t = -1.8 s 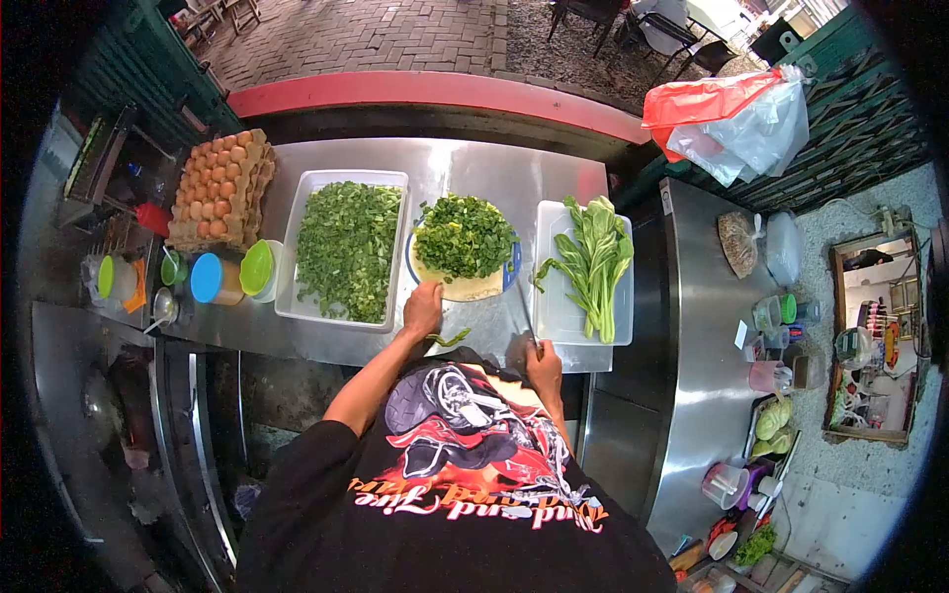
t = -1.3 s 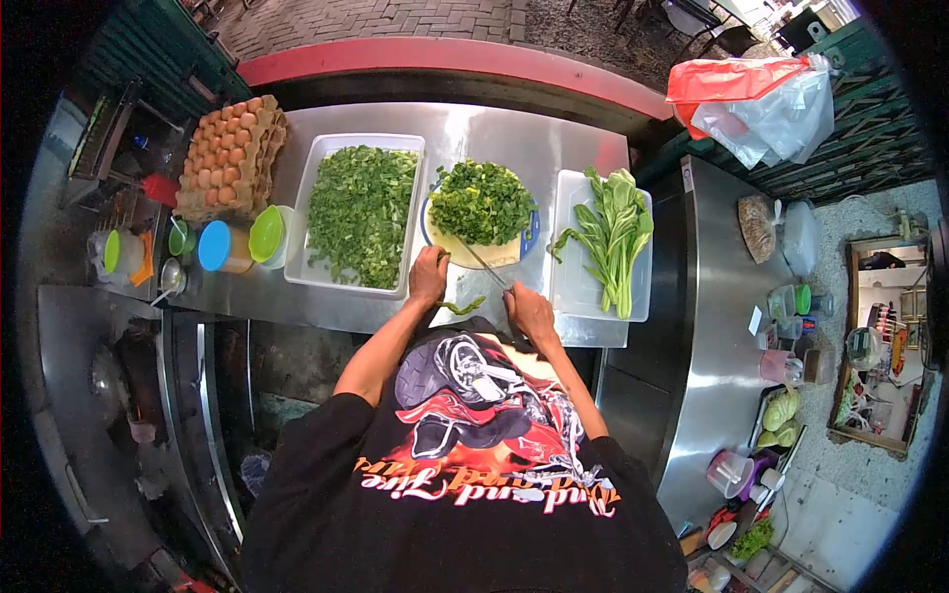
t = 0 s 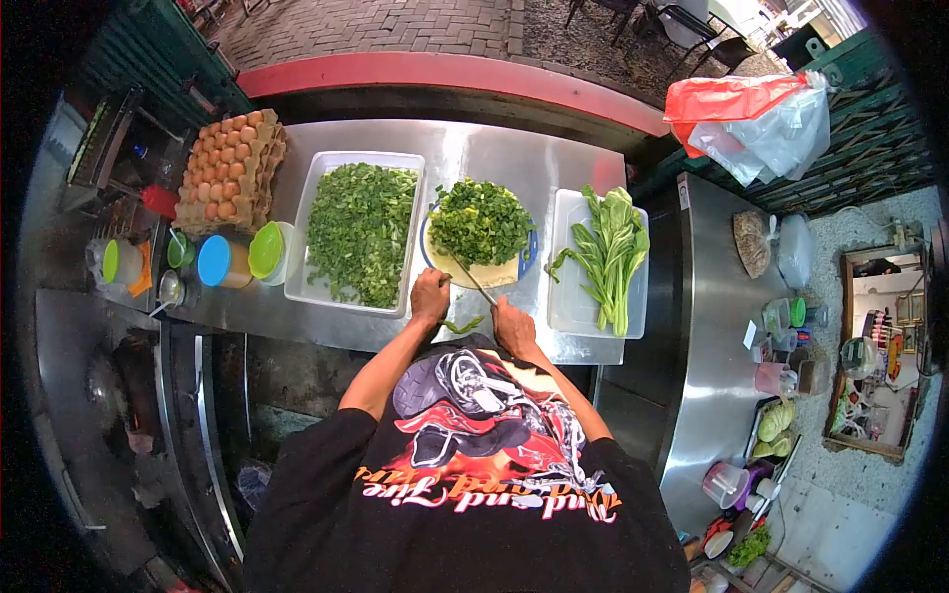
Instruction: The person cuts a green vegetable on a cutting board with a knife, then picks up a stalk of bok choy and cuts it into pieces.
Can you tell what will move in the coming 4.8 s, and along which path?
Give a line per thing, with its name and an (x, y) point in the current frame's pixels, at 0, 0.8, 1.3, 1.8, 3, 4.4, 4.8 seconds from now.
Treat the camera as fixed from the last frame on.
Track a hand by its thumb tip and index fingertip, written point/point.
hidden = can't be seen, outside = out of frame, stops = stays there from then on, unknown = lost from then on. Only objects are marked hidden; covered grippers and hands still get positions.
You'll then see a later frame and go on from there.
kitchen knife with wooden handle: (480, 289) (479, 300) (465, 286) (486, 292) (461, 284) (471, 297) (477, 297)
right hand: (496, 309)/(503, 311) (497, 316)/(502, 317) (478, 300)/(485, 298) (506, 312)/(513, 311) (476, 296)/(482, 293) (493, 309)/(496, 312) (492, 311)/(500, 311)

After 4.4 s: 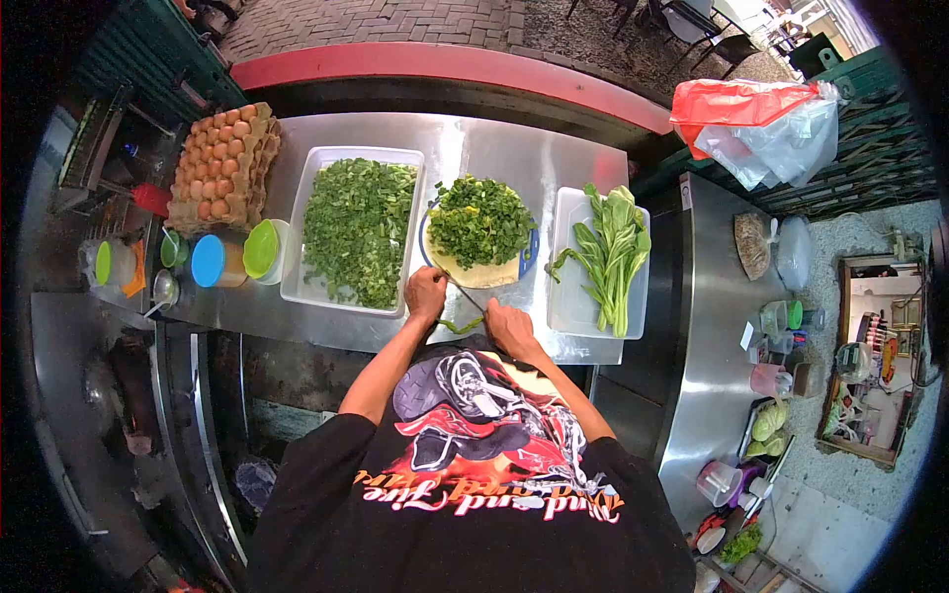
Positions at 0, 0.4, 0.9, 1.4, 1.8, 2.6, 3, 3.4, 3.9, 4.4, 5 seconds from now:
right hand: (494, 312)/(497, 314) (493, 313)/(501, 313) (478, 299)/(484, 297) (477, 302)/(488, 301) (473, 299)/(484, 299) (492, 312)/(494, 311) (492, 309)/(495, 310) (477, 296)/(481, 295) (485, 300)/(491, 299) (500, 303)/(502, 304) (482, 299)/(488, 298)

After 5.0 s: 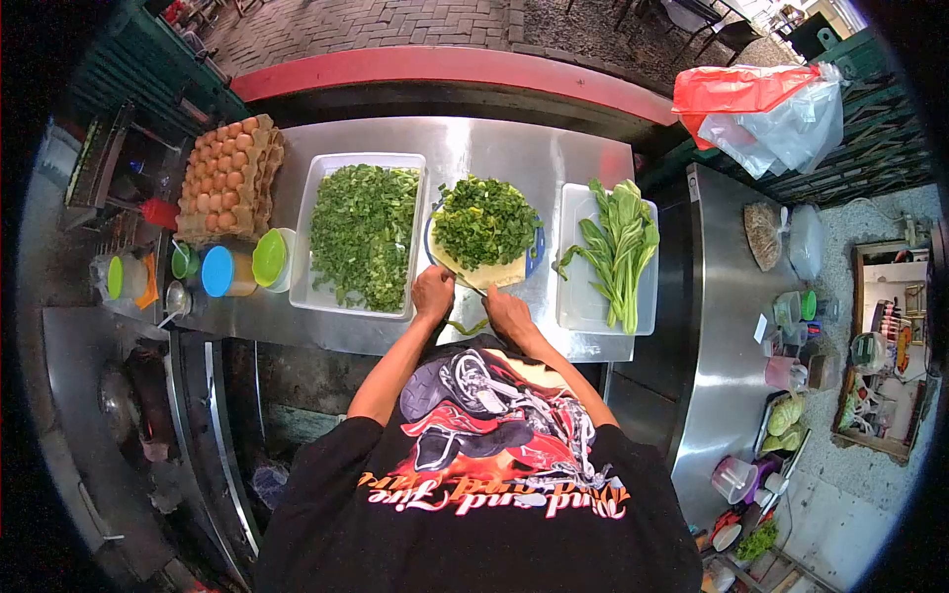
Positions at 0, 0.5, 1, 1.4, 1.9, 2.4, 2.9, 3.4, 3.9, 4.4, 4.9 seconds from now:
kitchen knife with wooden handle: (473, 288) (484, 300) (483, 305) (482, 306) (471, 288) (482, 292) (480, 305) (469, 291) (480, 293) stops
right hand: (488, 299)/(494, 299) (494, 311)/(505, 310) (501, 320)/(506, 317) (500, 320)/(505, 319) (485, 302)/(492, 300) (495, 310)/(504, 307) (501, 317)/(505, 317) (483, 303)/(490, 301) (492, 309)/(503, 309) stops

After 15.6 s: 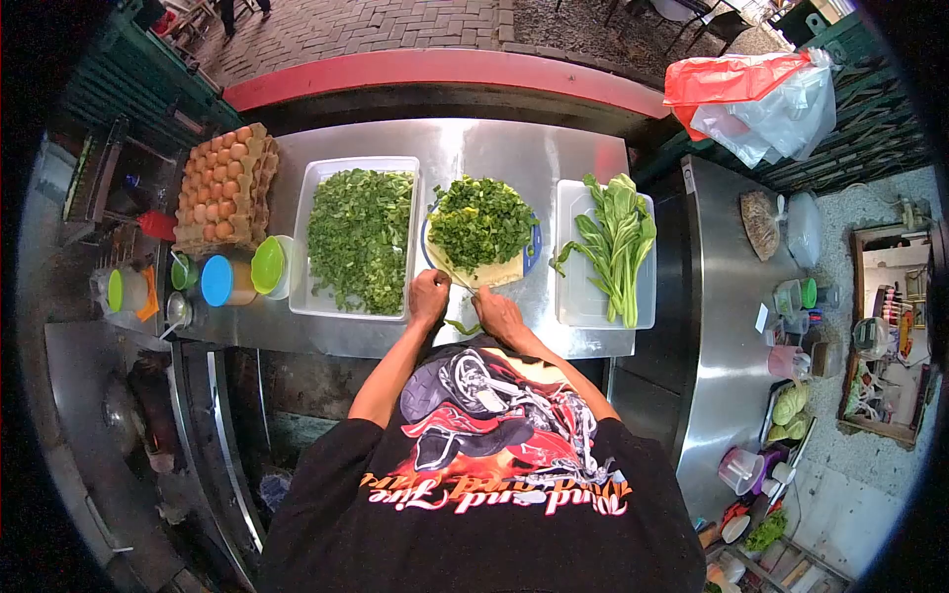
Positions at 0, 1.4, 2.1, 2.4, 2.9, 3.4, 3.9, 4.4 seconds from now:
kitchen knife with wooden handle: (464, 285) (472, 289) (521, 280) (560, 277) (578, 293) (588, 299) stops
left hand: (445, 279)/(445, 277) (439, 282)/(438, 273) (441, 289)/(439, 275) (443, 299)/(440, 276) stops
right hand: (476, 298)/(485, 295) (484, 301)/(494, 297) (517, 285)/(525, 282) (550, 297)/(563, 291) (588, 305)/(604, 299) (621, 289)/(630, 286) (645, 280)/(649, 277) (645, 270)/(649, 263)

